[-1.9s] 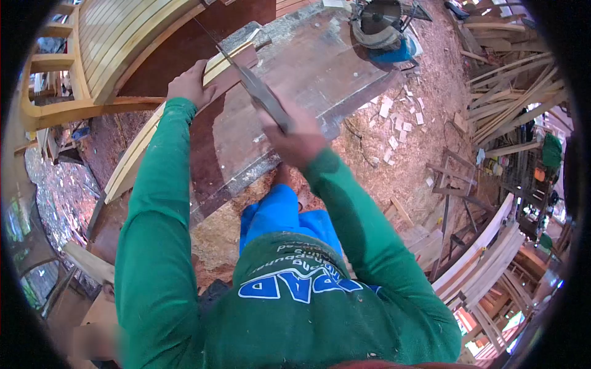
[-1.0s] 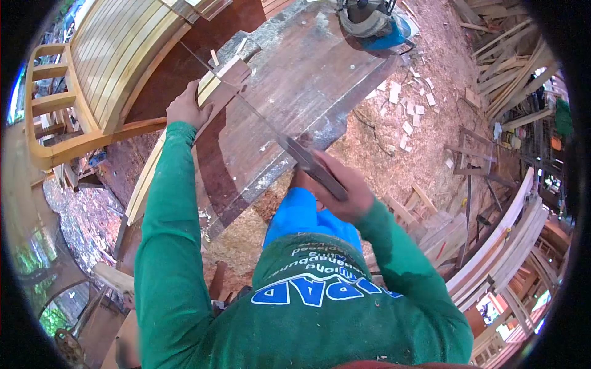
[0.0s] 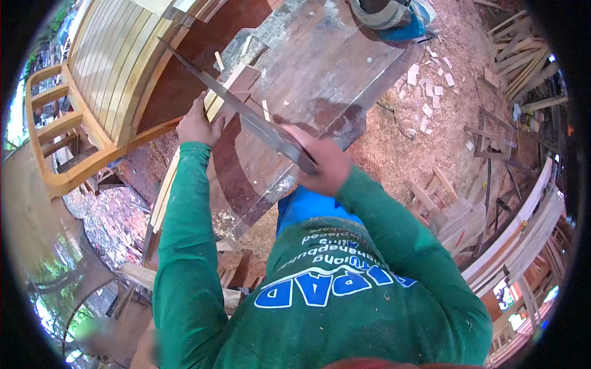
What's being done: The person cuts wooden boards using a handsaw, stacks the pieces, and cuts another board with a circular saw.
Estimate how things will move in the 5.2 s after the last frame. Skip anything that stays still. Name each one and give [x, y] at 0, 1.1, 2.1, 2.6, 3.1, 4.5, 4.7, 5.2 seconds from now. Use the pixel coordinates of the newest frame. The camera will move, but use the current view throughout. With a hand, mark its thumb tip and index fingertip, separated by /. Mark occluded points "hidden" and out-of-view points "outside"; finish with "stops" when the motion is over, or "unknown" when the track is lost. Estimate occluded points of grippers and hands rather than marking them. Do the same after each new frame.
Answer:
handsaw with dark handle: [248, 114] [300, 81] [394, 23] [282, 50] [246, 35] [411, 77] [385, 78] [388, 66]
pale wooden board with tenon ends: [179, 155] [196, 150] [200, 154] [200, 154] [200, 152] [246, 152] [238, 155] [211, 137]
thin wood offcut sliver: [266, 111] [266, 111] [349, 114] [354, 112] stops
left hand: [221, 118]/[205, 94] [220, 115]/[205, 101] [343, 129]/[347, 106] [205, 156]/[194, 145] [188, 176]/[169, 169] [250, 185]/[236, 142] [236, 194]/[229, 145] [211, 165]/[183, 143]
right hand: [301, 171]/[284, 128] [370, 172]/[369, 133] [493, 125]/[473, 50] [491, 87]/[406, 9] [448, 32]/outside [489, 175]/[493, 128] [482, 174]/[482, 125] [478, 165]/[482, 115]

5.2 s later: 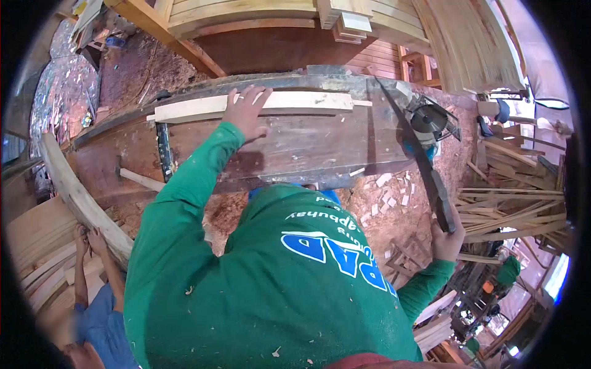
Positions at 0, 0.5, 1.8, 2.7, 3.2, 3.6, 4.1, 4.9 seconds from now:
handsaw with dark handle: [422, 161] [417, 159] [359, 188] [355, 133] [353, 122] [351, 193] [357, 151] [349, 109]
pale wooden board with tenon ends: [259, 103] [243, 101] [233, 93] [235, 89] [237, 88] [237, 88] [236, 86] [241, 84]
left hand: [264, 123]/[270, 90] [237, 106]/[242, 86] [306, 101]/[325, 80] [306, 101]/[311, 81] stops
right hand: [436, 224]/[447, 204] [427, 232]/[442, 211] [356, 238]/[371, 218] [350, 162]/[357, 148] [346, 148]/[354, 133] [351, 254]/[368, 234] [347, 188]/[364, 169] [338, 150]/[350, 134]

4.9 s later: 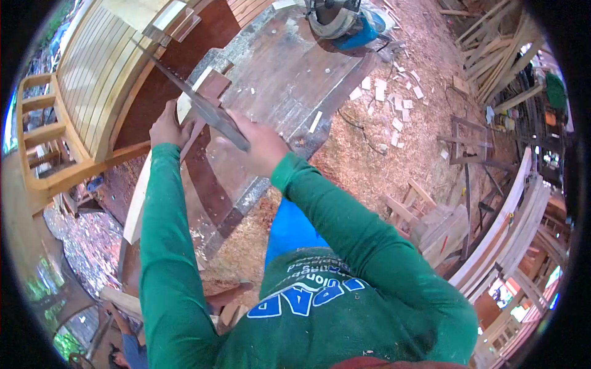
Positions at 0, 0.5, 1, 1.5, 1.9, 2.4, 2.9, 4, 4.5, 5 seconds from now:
handsaw with dark handle: [196, 100] [263, 159] [194, 97] [264, 161] [213, 117] [199, 100] [194, 95] [214, 108] [203, 101] [198, 97]
pale wooden board with tenon ends: [152, 155] [155, 161] [152, 150] [150, 157] [148, 159] [149, 159] [150, 163] stops
right hand: [228, 145]/[230, 115] [314, 236]/[316, 198] [227, 139]/[231, 113] [313, 227]/[314, 192] [245, 160]/[246, 131] [229, 139]/[233, 108] [232, 138]/[227, 103] [257, 156]/[248, 117] [251, 145]/[239, 106] [241, 139]/[233, 103]

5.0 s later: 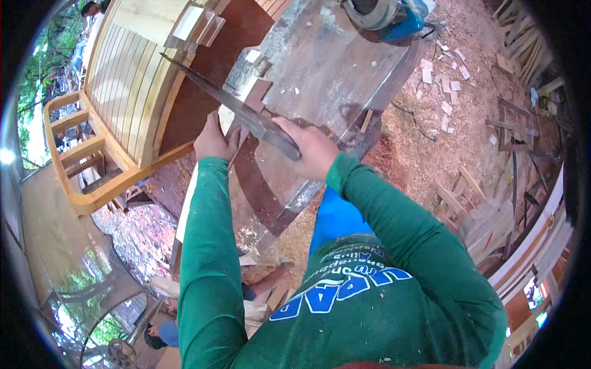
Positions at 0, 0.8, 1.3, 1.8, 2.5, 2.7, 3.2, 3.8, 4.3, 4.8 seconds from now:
handsaw with dark handle: [238, 109] [280, 126] [215, 72] [157, 177] [280, 184] [296, 158] [299, 153] [309, 154] stops
pale wooden board with tenon ends: [197, 171] [203, 173] [218, 168] [218, 165] [218, 165] [218, 165] [218, 165] [233, 173] [241, 191] [213, 163]
left hand: [236, 129]/[216, 111] [237, 129]/[218, 112] [227, 142]/[217, 121] [222, 157]/[205, 145] [274, 200]/[283, 195] [286, 184]/[294, 181] [204, 199]/[219, 189] [210, 186]/[216, 182] [229, 211]/[234, 202] [205, 207]/[204, 176]
right hand: [290, 153]/[277, 116] [319, 170]/[302, 134] [311, 153]/[311, 125] [220, 245]/[207, 176] [333, 164]/[297, 170] [346, 133]/[326, 143] [343, 126]/[330, 131] [266, 39]/[275, 55] [286, 91]/[289, 83] [352, 84]/[337, 96]

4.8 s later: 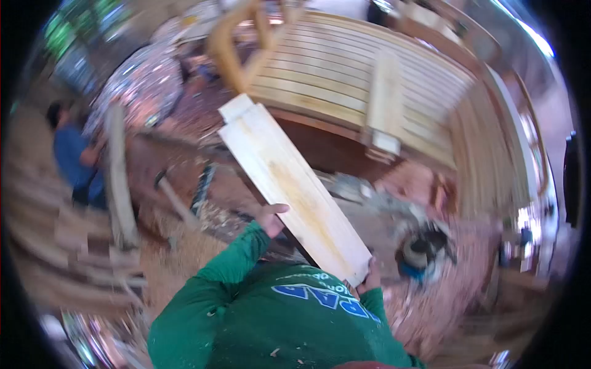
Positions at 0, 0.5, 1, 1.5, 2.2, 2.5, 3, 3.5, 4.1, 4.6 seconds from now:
pale wooden board with tenon ends: [294, 189] [387, 197] [397, 120] [392, 107] [390, 103] [388, 102] [388, 92] [391, 97] stops
left hand: [287, 209]/[298, 196] [380, 185]/[386, 182] [337, 170]/[334, 149] [311, 169]/[305, 170] stops
right hand: [373, 262]/[361, 256] [391, 286]/[391, 274] [409, 173]/[403, 164] [389, 155]/[382, 159] [390, 140]/[385, 142] [392, 154]/[384, 157] [391, 139]/[388, 143] stops

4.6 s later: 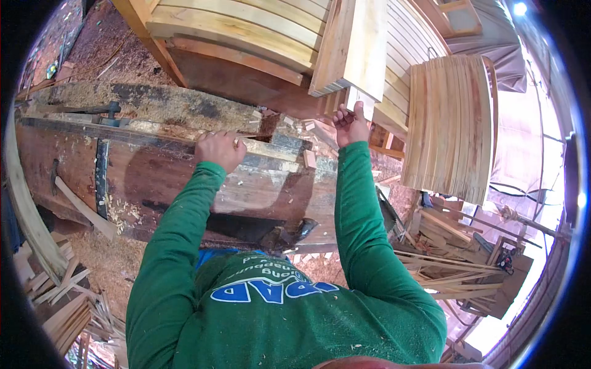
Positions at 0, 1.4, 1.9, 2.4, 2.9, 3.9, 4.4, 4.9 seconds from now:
handsaw with dark handle: [242, 226] [242, 226] [242, 226] [242, 226] [239, 223] [397, 98] [387, 83] [394, 83]
left hand: [239, 141]/[231, 141] [244, 145]/[233, 144] [254, 191]/[250, 166] [246, 232]/[226, 230] [234, 208]/[222, 206] [276, 194]/[271, 162] [276, 200]/[265, 162] [281, 195]/[271, 160]
right hand: [362, 103]/[348, 107] [283, 210]/[278, 215] [379, 244]/[378, 238] [382, 253]/[381, 248] [308, 256]/[304, 245] [376, 175]/[387, 164] [373, 132]/[381, 124] [382, 129]/[391, 125]

